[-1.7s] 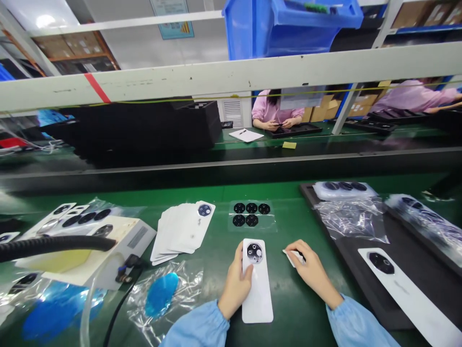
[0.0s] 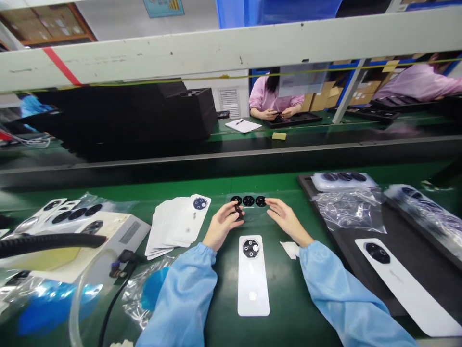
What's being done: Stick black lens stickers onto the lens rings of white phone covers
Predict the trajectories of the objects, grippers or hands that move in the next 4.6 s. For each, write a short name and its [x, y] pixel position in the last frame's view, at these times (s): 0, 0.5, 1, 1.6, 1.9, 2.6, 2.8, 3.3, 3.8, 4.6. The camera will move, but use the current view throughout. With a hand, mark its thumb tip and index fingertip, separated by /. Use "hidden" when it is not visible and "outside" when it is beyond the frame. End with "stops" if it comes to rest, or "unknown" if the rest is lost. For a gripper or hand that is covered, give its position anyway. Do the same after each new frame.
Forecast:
round black lens sticker: [238, 212] [231, 223] [247, 240] [250, 245] stops
left hand: [239, 211]/[239, 202] [222, 218]/[233, 213] [251, 250]/[247, 221] [254, 257]/[254, 227] [254, 257]/[253, 228] [254, 257]/[254, 229] [254, 257]/[253, 230] [252, 254]/[254, 230] stops
right hand: [266, 210]/[263, 201] [257, 256]/[252, 233] [256, 273]/[254, 230] [255, 273]/[253, 230] [257, 273]/[253, 232] [257, 274]/[253, 234] [257, 274]/[253, 243] [258, 274]/[254, 245] [257, 273]/[253, 244] [257, 273]/[250, 237]

